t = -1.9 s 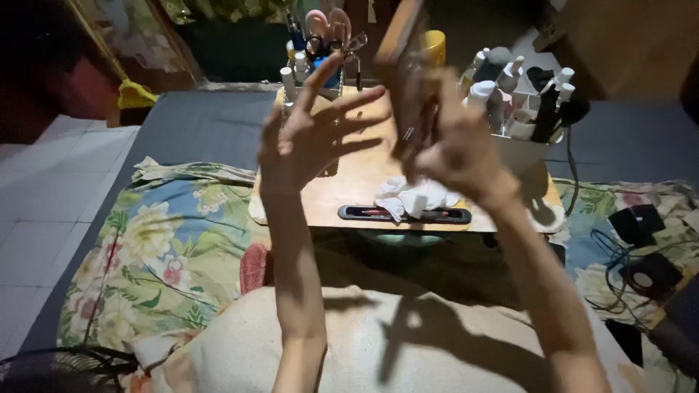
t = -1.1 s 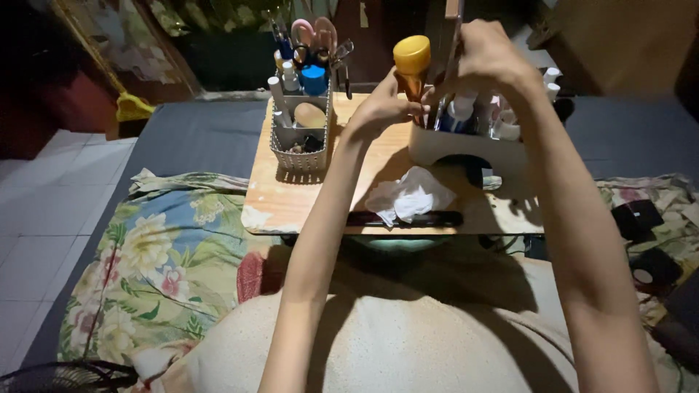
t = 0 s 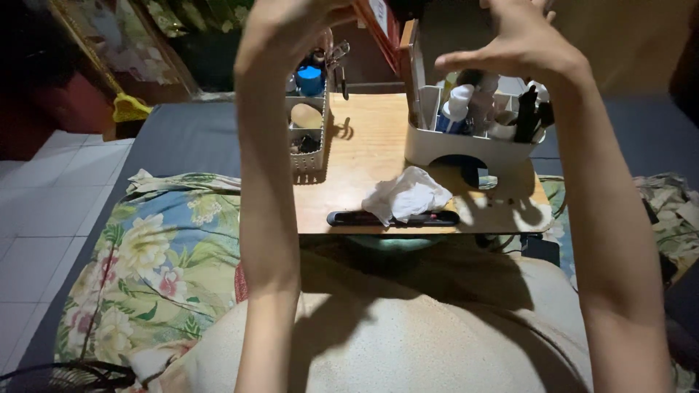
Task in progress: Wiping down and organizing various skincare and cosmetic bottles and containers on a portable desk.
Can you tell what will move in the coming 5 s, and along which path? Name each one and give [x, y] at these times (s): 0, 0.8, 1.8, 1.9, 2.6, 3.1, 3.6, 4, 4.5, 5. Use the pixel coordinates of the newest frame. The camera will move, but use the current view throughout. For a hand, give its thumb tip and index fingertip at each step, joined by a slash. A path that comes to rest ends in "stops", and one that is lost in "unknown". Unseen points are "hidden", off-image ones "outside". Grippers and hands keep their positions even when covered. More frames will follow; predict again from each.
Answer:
red lotion tube with gold cap: [377, 27] [322, 176] [334, 191] [345, 197] [344, 195] [331, 198] [335, 201] [337, 197] [323, 191] [338, 191]
crumpled white wipe: [406, 196] [379, 193] [335, 177] [361, 116] [329, 143] [357, 102] [353, 126] [340, 136] [331, 172] [335, 133]
left hand: [351, 11]/outside [311, 130]/[359, 120] [325, 151]/[355, 149] [334, 154]/[359, 148] [327, 161]/[348, 153] [326, 153]/[361, 153] [333, 157]/[370, 166] [332, 159]/[368, 165] [352, 222]/[315, 159] [326, 171]/[357, 167]
right hand: [439, 80]/outside [393, 201]/[383, 190] [353, 189]/[350, 180] [364, 136]/[365, 119] [345, 162]/[344, 153] [352, 129]/[358, 112] [368, 145]/[355, 131] [367, 179]/[342, 136] [338, 233]/[323, 192] [350, 203]/[329, 150]

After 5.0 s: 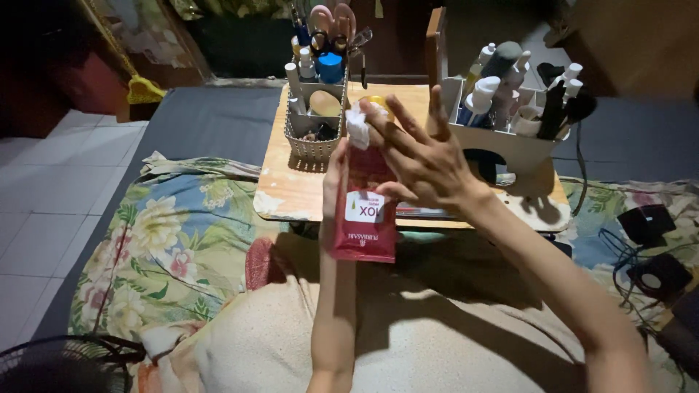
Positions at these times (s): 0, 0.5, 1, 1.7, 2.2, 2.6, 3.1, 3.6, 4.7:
red lotion tube with gold cap: [366, 186] [364, 187] [370, 186] [364, 174] [357, 185] [344, 170] [348, 149] [371, 183] [458, 141]
crumpled white wipe: [358, 127] [353, 142] [365, 127] [348, 187] [363, 144] [327, 193] [379, 153] [443, 239] [379, 170]
left hand: [346, 165]/[378, 162] [333, 148]/[369, 137] [346, 161]/[379, 139] [334, 159]/[372, 155] [334, 145]/[373, 143] [325, 168]/[330, 144] [346, 151]/[366, 149] [343, 155]/[350, 123] [375, 218]/[390, 157]
right hand: [373, 198]/[353, 143] [371, 203]/[357, 144] [377, 193]/[368, 120] [376, 247]/[344, 183] [370, 220]/[352, 156] [352, 256]/[323, 196] [387, 167]/[377, 149] [409, 203]/[401, 195] [358, 233]/[381, 175]

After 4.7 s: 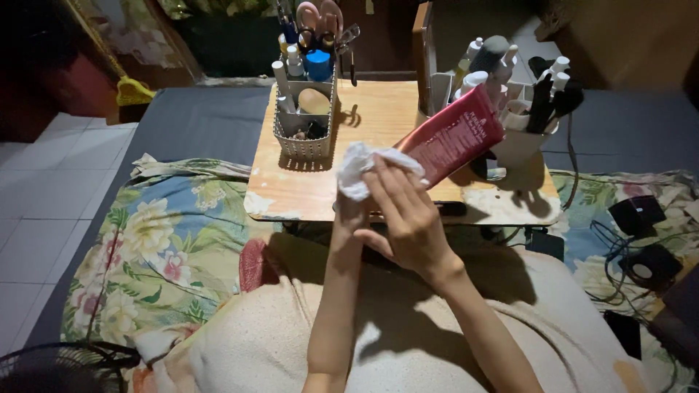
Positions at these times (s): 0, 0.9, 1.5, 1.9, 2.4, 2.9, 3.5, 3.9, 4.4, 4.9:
red lotion tube with gold cap: [448, 136] [411, 138] [407, 173] [381, 185] [374, 199] [403, 213] [424, 190] [478, 153] [473, 145] [442, 159]
crumpled white wipe: [369, 167] [380, 174] [412, 149] [422, 144] [425, 142] [466, 168] [555, 153] [551, 139] [646, 131] [451, 159]
left hand: [366, 216]/[381, 154] [343, 158]/[366, 154] [351, 170]/[381, 171] [339, 179]/[361, 172] [343, 202]/[358, 185] [355, 223]/[381, 203] [353, 201]/[378, 182] [401, 200]/[419, 184] [386, 179]/[416, 169] [363, 181]/[399, 168]
right hand: [350, 231]/[371, 172] [368, 221]/[392, 168] [384, 212]/[410, 154] [386, 201]/[411, 154] [410, 209]/[422, 147] [455, 181]/[475, 169] [590, 153]/[578, 137] [530, 172]/[518, 169] [612, 168]/[645, 146] [462, 187]/[453, 178]

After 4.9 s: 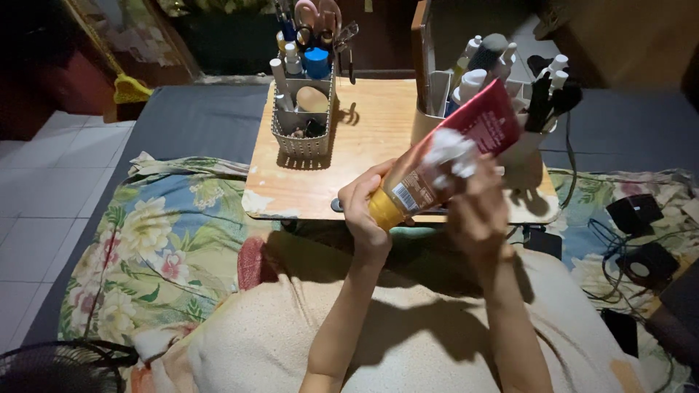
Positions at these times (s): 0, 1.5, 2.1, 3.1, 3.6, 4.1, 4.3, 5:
red lotion tube with gold cap: [442, 156] [411, 187] [368, 187] [357, 208] [339, 218] [344, 202] [336, 174] [301, 149]
crumpled white wipe: [451, 156] hidden [390, 168] [388, 106] [344, 125] [317, 142] [326, 196] [417, 188]
left hand: [363, 178]/[399, 165] [379, 153]/[409, 133] [342, 159]/[378, 145] [332, 171]/[361, 168] [327, 184]/[360, 190] [313, 171]/[334, 151] [311, 145]/[361, 148] [287, 171]/[270, 127]
right hand: [462, 184]/[453, 175] [420, 177]/[403, 186] [366, 225]/[390, 174] [364, 177]/[398, 126] [349, 196]/[366, 142] [345, 175]/[328, 153] [353, 223]/[342, 211] [418, 165]/[414, 129]

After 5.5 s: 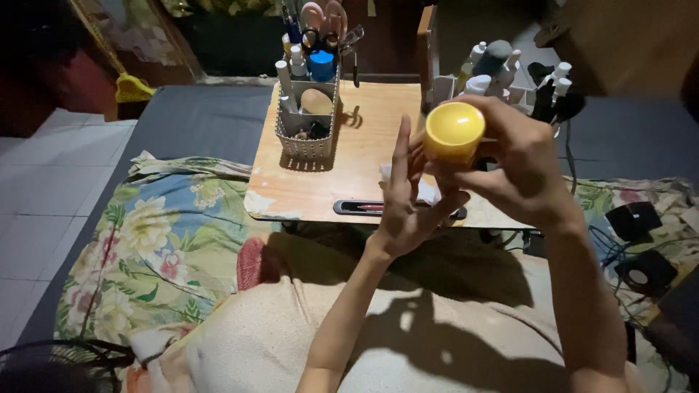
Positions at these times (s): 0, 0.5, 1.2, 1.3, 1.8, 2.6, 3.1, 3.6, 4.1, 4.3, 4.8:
brown eyeshadow palette: [426, 57] [426, 57] [431, 61] [433, 60] [436, 50] [356, 107] [359, 181] [372, 168] [509, 40] [492, 38] [461, 49]
red lotion tube with gold cap: [453, 142] [508, 62] [470, 51] [468, 58] [468, 69] [435, 68] [460, 59] stops
left hand: [465, 195]/[403, 121] [415, 49]/[390, 25] [432, 107]/[437, 58] [433, 104]/[438, 58] [438, 71]/[444, 26] [370, 124]/[339, 81] [341, 134]/[381, 135] [349, 126]/[388, 131] [503, 57]/outside [499, 39]/[493, 8] [474, 47]/outside
right hand: [437, 166]/[451, 104] [564, 65]/[570, 28] [445, 38]/[459, 15] [441, 45]/[462, 14] [445, 62]/[468, 28] [434, 63]/[438, 27] [418, 170]/[426, 170] [427, 191]/[431, 183] [485, 79]/[506, 9] [470, 63]/[472, 25] [441, 79]/outside

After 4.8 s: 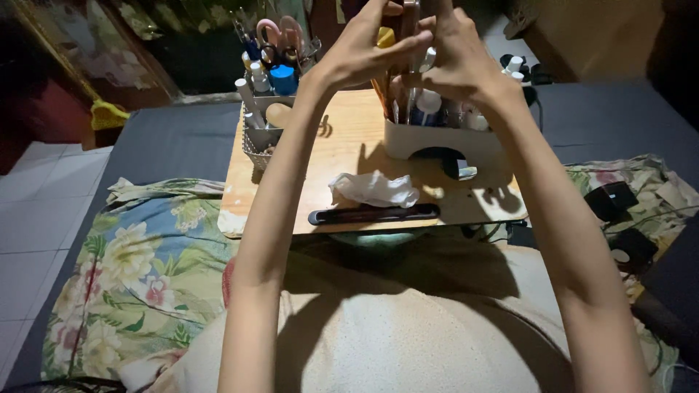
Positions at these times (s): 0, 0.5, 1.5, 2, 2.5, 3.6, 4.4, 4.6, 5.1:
brown eyeshadow palette: [407, 55] [408, 72] hidden hidden [405, 64] stops
crumpled white wipe: [374, 190] [374, 190] [374, 190] [374, 190] [374, 190] [360, 192] [389, 138] [413, 144] [393, 167]
small serum dropper bottle: hidden hidden [453, 78] [463, 42] hidden [334, 161] [383, 179] [381, 182] [382, 201]
left hand: [423, 51]/[412, 1] [416, 30]/[413, 3] [438, 95]/[452, 47] [432, 98]/[434, 39] [410, 86]/[397, 22] [318, 158]/[345, 152] [364, 174]/[388, 171] [364, 177]/[388, 171] [372, 183]/[396, 185]
right hand: [394, 84]/outside [408, 91]/[416, 14] [455, 75]/[456, 57] [478, 29]/[476, 29] unknown

